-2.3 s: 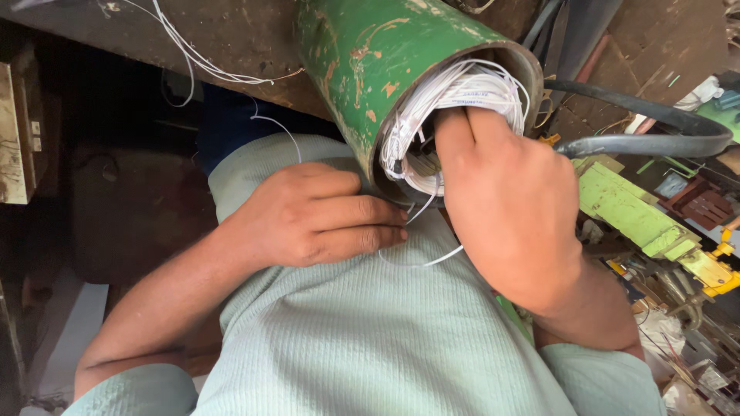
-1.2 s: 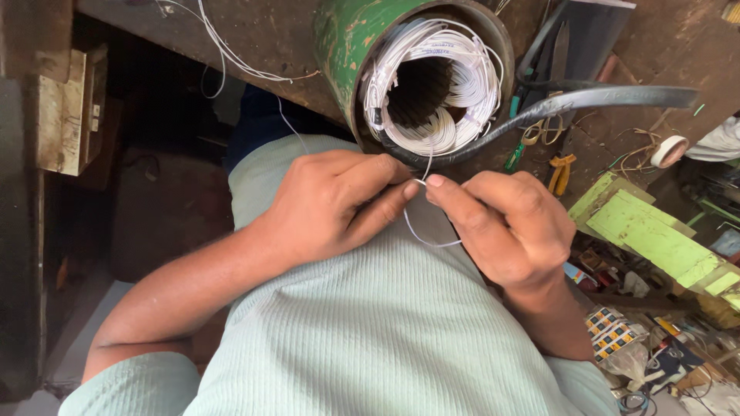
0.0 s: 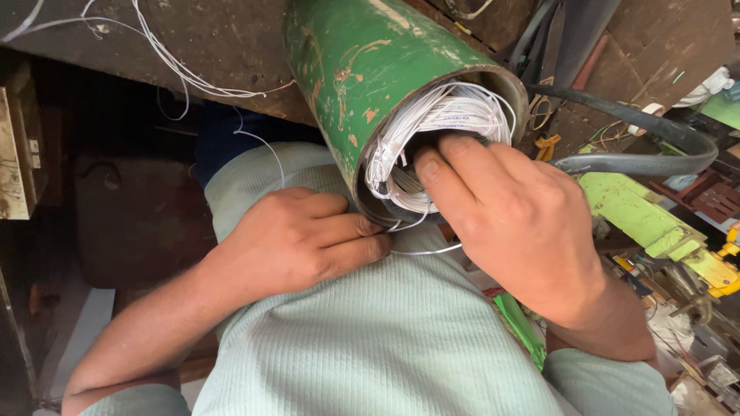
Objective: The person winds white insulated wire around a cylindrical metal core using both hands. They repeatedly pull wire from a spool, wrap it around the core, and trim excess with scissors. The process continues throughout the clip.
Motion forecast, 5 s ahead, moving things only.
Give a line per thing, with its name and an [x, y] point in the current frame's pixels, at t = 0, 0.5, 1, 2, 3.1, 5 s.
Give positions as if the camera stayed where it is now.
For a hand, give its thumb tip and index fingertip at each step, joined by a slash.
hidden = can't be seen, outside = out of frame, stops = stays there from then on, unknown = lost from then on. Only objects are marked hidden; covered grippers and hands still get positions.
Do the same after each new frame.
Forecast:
green cylindrical motor stator with white windings: [410, 110] [413, 108] [401, 106] [385, 93] [430, 151] hidden
white binding strip: [416, 252] [418, 251] [420, 217] [380, 156] [389, 190] [353, 218]
left hand: [360, 256]/[377, 245] [390, 271]/[381, 243] [368, 234]/[394, 210] [362, 221]/[378, 182] [388, 211]/[375, 217] unknown
right hand: [449, 187]/[427, 156] [425, 156]/[425, 156] [427, 132]/[425, 128] [407, 104]/[399, 98] [416, 222]/[413, 191] [364, 229]/[368, 221]

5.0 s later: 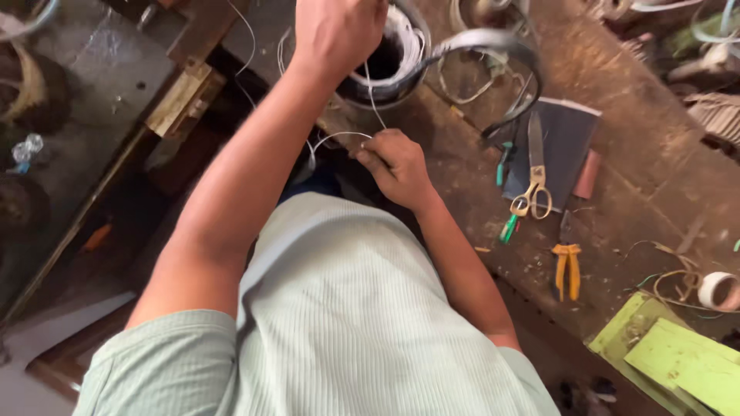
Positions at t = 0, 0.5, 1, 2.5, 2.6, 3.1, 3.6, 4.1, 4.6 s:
green cylindrical motor stator with white windings: hidden [378, 53] [384, 59] [386, 47] [393, 49] [380, 63] stops
white binding strip: [347, 135] [385, 143] [425, 107] [408, 126] [376, 125] [361, 146] [375, 126] [393, 118] [410, 136]
right hand: [352, 151]/[356, 148] [416, 85]/[415, 76] [424, 95]/[411, 84] [421, 144]/[415, 160] [436, 128]/[419, 142] [361, 195]/[371, 191] [426, 161]/[413, 157] [388, 167]/[396, 152] [429, 148]/[433, 152]

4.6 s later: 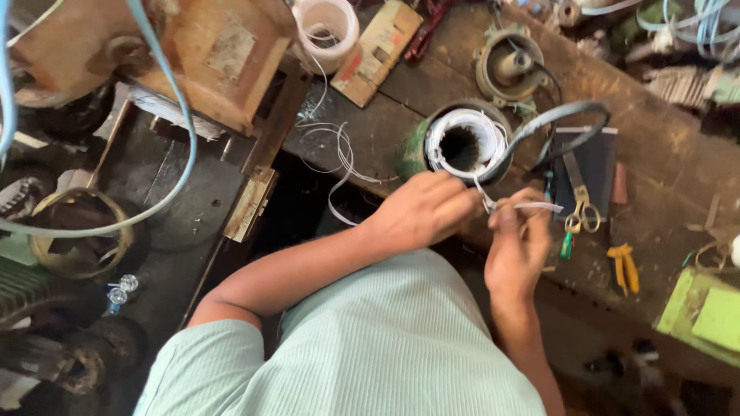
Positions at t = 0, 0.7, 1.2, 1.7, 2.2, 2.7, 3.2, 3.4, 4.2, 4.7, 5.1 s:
green cylindrical motor stator with white windings: [458, 144] [458, 144] [458, 144] [458, 144] [458, 144] [458, 144] [458, 144] [458, 144] [449, 148] [489, 146] [478, 149]
brass-handled scissors: [579, 194] [579, 194] [590, 195] [579, 188] [462, 212] [466, 220] [544, 193] [513, 219] stops
white binding strip: [488, 202] [441, 177] [412, 197] [341, 249] [327, 309] [288, 325] [371, 258] [397, 243] [510, 194] [522, 211] [507, 218]
thick dark gray power cable: [592, 109] [592, 109] [592, 109] [592, 109] [592, 109] [592, 109] [592, 109] [592, 109] [609, 155] [617, 180] [589, 173]
left hand: [456, 224]/[467, 207] [434, 181]/[416, 186] [424, 213]/[419, 177] [436, 195]/[451, 174] [422, 228]/[413, 234] [378, 237]/[363, 236] [479, 243]/[464, 254] [526, 253]/[505, 255] [506, 148]/[472, 150] [481, 202]/[465, 177] [441, 196]/[453, 163]
right hand: [502, 207]/[507, 209] [514, 171]/[508, 173] [568, 205]/[589, 190] [556, 213]/[551, 215] [514, 221]/[453, 256] [492, 255]/[460, 251] [548, 205]/[558, 193] [547, 221]/[528, 213] [579, 126]/[559, 109] [643, 185]/[617, 169] [602, 178]/[567, 171]

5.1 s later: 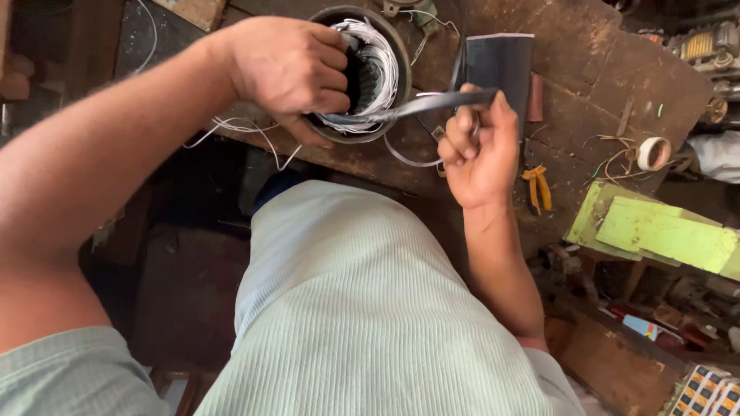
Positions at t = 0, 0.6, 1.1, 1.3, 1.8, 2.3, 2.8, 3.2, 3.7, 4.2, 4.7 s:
green cylindrical motor stator with white windings: [356, 76] [337, 69] [323, 53] [322, 52] [307, 67] [313, 62] [318, 53] [332, 68] [334, 85] [340, 94] [350, 112]
white binding strip: [405, 159] [384, 180] [383, 155] [369, 150] [380, 96] [341, 46] [303, 121] [274, 176] [335, 173] [411, 169] [405, 171]
thick dark gray power cable: [480, 98] [452, 113] [450, 87] [420, 115] [424, 25] [415, 41] [415, 73] [426, 62] [428, 76] [435, 93] [435, 93]
left hand: [321, 143]/[327, 99] [349, 128]/[324, 111] [353, 106]/[331, 105] [335, 104]/[325, 108] [347, 104]/[330, 95] [355, 99]/[336, 90] [356, 136]/[324, 126] [323, 146]/[313, 102] [344, 153]/[328, 116] [358, 150]/[331, 137] [338, 146]/[318, 144]
right hand: [504, 99]/[466, 94] [480, 115]/[436, 121] [482, 88]/[443, 54] [412, 98]/[415, 85] [363, 14]/[381, 25] [367, 101]/[344, 58] [352, 113]/[338, 74] [380, 117]/[358, 91] [372, 114]/[359, 106] [451, 115]/[450, 100] [442, 125]/[440, 114]

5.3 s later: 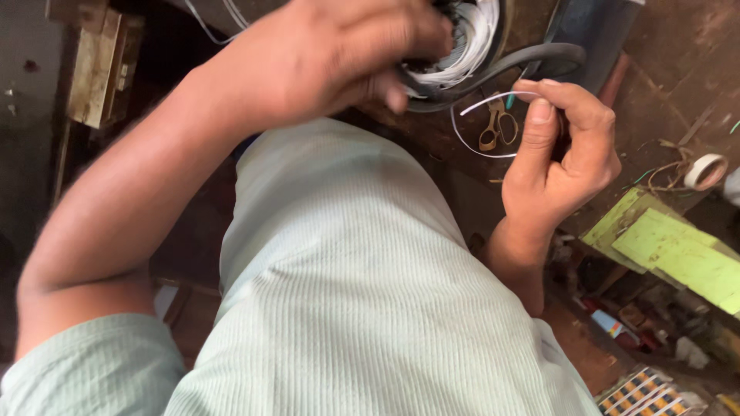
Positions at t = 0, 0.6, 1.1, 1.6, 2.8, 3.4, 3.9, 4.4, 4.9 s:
green cylindrical motor stator with white windings: [445, 46] [420, 44] [432, 43] [431, 56] [422, 36] [411, 38] [424, 5] [431, 17] [431, 17]
white binding strip: [468, 144] [473, 130] [480, 115] [349, 73] [344, 94] [322, 67] [472, 84] [427, 109] [422, 131]
left hand: [391, 90]/[404, 44] [332, 61]/[328, 52] [388, 131]/[400, 113] [378, 191]/[403, 159] [386, 154]/[404, 120] [395, 123]/[410, 99] [419, 109]/[427, 95] [391, 129]/[395, 109] [418, 100]/[411, 75]
right hand: [547, 96]/[552, 89] [570, 91]/[574, 83] [513, 65]/[508, 42] [474, 79]/[466, 56] [450, 70]/[451, 69] [434, 38]/[432, 35] [452, 37]/[440, 27] [444, 64]/[434, 15] [436, 169]/[434, 170]

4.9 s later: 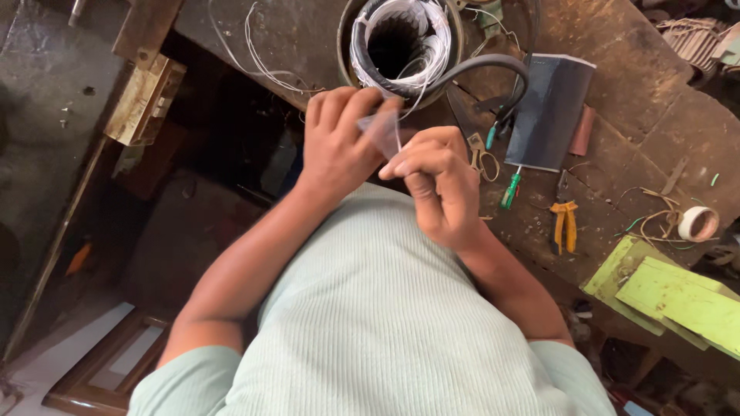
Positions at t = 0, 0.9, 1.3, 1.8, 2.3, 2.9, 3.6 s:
green cylindrical motor stator with white windings: [400, 49] [400, 49] [403, 58] [403, 74] [396, 47] [396, 58] [391, 58]
white binding strip: [399, 139] [419, 154] [429, 145] [407, 171] [408, 165] [412, 161] [413, 146]
left hand: [399, 122]/[391, 98] [373, 128]/[367, 122] [373, 167]/[381, 163] [368, 189]/[373, 181] [376, 171]/[380, 160] [382, 142]/[386, 121] [384, 133]/[391, 106]
right hand: [408, 163]/[407, 165] [525, 138]/[514, 142] [488, 81]/[493, 76] [436, 104]/[428, 82] [424, 102]/[416, 90] [410, 75]/[412, 74] [411, 62]/[404, 57]

